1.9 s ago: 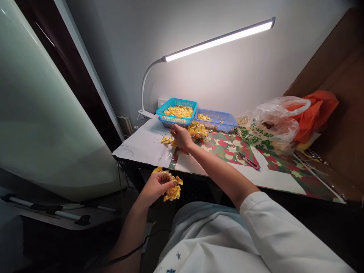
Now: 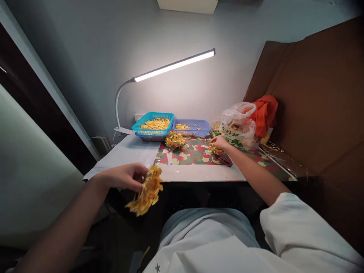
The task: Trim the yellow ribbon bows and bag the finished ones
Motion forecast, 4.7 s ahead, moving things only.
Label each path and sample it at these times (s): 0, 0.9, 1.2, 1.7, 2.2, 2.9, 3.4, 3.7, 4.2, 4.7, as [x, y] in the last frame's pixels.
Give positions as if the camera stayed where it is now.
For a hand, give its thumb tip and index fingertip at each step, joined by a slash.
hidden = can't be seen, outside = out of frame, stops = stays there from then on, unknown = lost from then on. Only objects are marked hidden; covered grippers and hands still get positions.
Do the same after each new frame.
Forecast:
bunch of yellow ribbon bows with gold loops: [142, 205] [189, 164] [190, 164] [203, 151] [200, 159] [199, 155] [201, 155] [199, 147] [196, 152] [200, 153]
right hand: [210, 144]/[211, 143] [188, 159]/[181, 150] [188, 159]/[180, 149] [199, 145]/[197, 146] [202, 155]/[194, 156] [197, 152]/[192, 153] [205, 153]/[199, 153] [196, 144]/[193, 143] [199, 152]/[193, 152] [205, 145]/[197, 140]

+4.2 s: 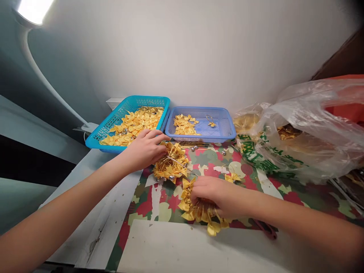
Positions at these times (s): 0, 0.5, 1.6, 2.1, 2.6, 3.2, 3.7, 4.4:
bunch of yellow ribbon bows with gold loops: [204, 209] [213, 216] stops
large bundle of yellow bows on a string: [171, 162] [171, 162] [168, 167] [170, 172] [173, 171] [175, 173] [174, 173] [177, 172]
left hand: [166, 153]/[165, 155] [166, 153]/[164, 156] [155, 160]/[161, 160] [167, 167]/[167, 170] [162, 164]/[160, 169] [161, 165]/[161, 168] [162, 164]/[159, 165] [158, 161]/[164, 167]
right hand: [211, 205]/[198, 210] [226, 203]/[208, 193] [170, 162]/[170, 164] [169, 166]/[171, 168] [174, 161]/[175, 163] [194, 178]/[195, 182] [188, 186]/[188, 189] [192, 165]/[189, 168]

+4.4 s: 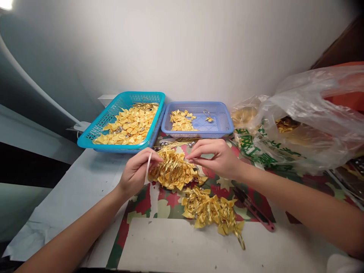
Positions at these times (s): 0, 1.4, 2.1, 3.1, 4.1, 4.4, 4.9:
bunch of yellow ribbon bows with gold loops: [212, 211] [212, 211] [212, 211] [198, 209] [206, 210] [210, 211] [213, 213]
single yellow ribbon bow with gold loop: hidden [210, 160] [195, 165] hidden hidden hidden hidden
left hand: [153, 159]/[160, 165] [196, 163]/[196, 168] [194, 164]/[195, 163] [193, 162]/[190, 165] [192, 161]/[189, 166] [192, 161]/[189, 165] [191, 156]/[189, 164]
right hand: [189, 161]/[186, 164] [211, 159]/[203, 150] [198, 163]/[196, 166] [201, 207]/[203, 203] [199, 188]/[192, 191] [208, 181]/[200, 184] [220, 163]/[215, 155]

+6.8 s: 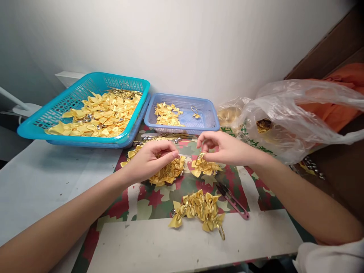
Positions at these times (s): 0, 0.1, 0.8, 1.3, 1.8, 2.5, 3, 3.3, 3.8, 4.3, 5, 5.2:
large bundle of yellow bows on a string: [164, 168] [164, 168] [165, 168] [164, 168] [164, 168] [167, 168] [166, 168] [170, 167] [172, 163] [172, 165] [172, 167] [170, 161]
left hand: [179, 153]/[175, 161] [179, 153]/[175, 162] [182, 155]/[180, 161] [184, 157]/[180, 165] [182, 156]/[180, 165] [184, 157]/[182, 164] [183, 158]/[181, 164] [181, 153]/[181, 156] [168, 140]/[170, 142] [174, 148]/[175, 145] [177, 150]/[176, 152] [170, 142]/[168, 144]
right hand: [203, 156]/[198, 148] [201, 153]/[201, 145] [194, 150]/[201, 144] [187, 153]/[192, 147] [191, 149]/[189, 145] [187, 161]/[190, 148] [191, 157]/[192, 150] [194, 152]/[196, 146] [203, 144]/[205, 144] [198, 150]/[200, 152] [185, 157]/[179, 154] [191, 150]/[187, 151]

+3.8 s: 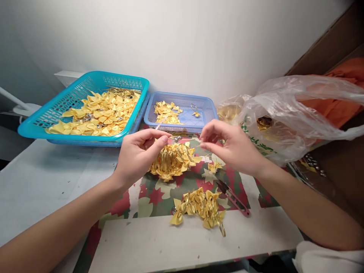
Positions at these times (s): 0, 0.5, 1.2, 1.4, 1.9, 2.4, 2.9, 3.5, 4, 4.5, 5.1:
bunch of yellow ribbon bows with gold loops: [198, 208] [198, 208] [198, 208] [198, 208] [198, 208] [184, 211] [209, 210] stops
large bundle of yellow bows on a string: [172, 161] [172, 163] [172, 165] [170, 159] [164, 159] [163, 162] [164, 163] [168, 164] [170, 164] [172, 164] [181, 160]
left hand: [168, 138]/[170, 140] [174, 146]/[175, 143] [177, 148]/[176, 150] [169, 141]/[168, 142] [167, 139]/[166, 139] [167, 143]/[167, 144] [176, 150]/[177, 153] [193, 156]/[187, 165] [195, 156]/[190, 165] [193, 157]/[188, 165] [183, 144]/[185, 140]
right hand: [202, 141]/[205, 141] [198, 148]/[200, 150] [185, 155]/[179, 152] [191, 148]/[187, 150] [196, 199]/[217, 198] [181, 210]/[191, 210] [200, 154]/[207, 162] [199, 145]/[202, 153] [204, 153]/[194, 150] [194, 158]/[194, 156] [201, 141]/[199, 142]

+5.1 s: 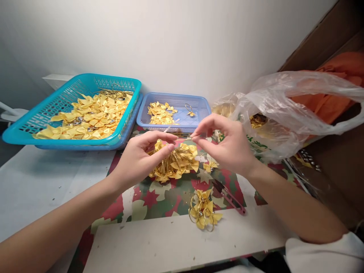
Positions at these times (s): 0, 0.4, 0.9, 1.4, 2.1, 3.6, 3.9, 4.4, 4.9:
bunch of yellow ribbon bows with gold loops: [204, 210] [204, 210] [201, 207] [202, 210] [200, 231] [192, 165] [189, 167] [190, 168] hidden
large bundle of yellow bows on a string: [172, 161] [173, 163] [174, 164] [173, 164] [174, 165] [173, 168] [174, 168] [174, 168] [175, 165]
left hand: [175, 145]/[177, 141] [179, 145]/[179, 147] [176, 147]/[176, 148] [175, 147]/[175, 148] [177, 149]/[177, 149] [185, 161]/[183, 168] [184, 159]/[183, 167] [184, 158]/[185, 162] [171, 141]/[172, 141]
right hand: [192, 141]/[190, 142] [197, 157]/[193, 156] [207, 195]/[203, 200] [196, 196]/[191, 198] [192, 230]/[189, 234] [188, 157]/[186, 158] [188, 160]/[186, 157] [191, 158]/[187, 156] [203, 149]/[193, 146]

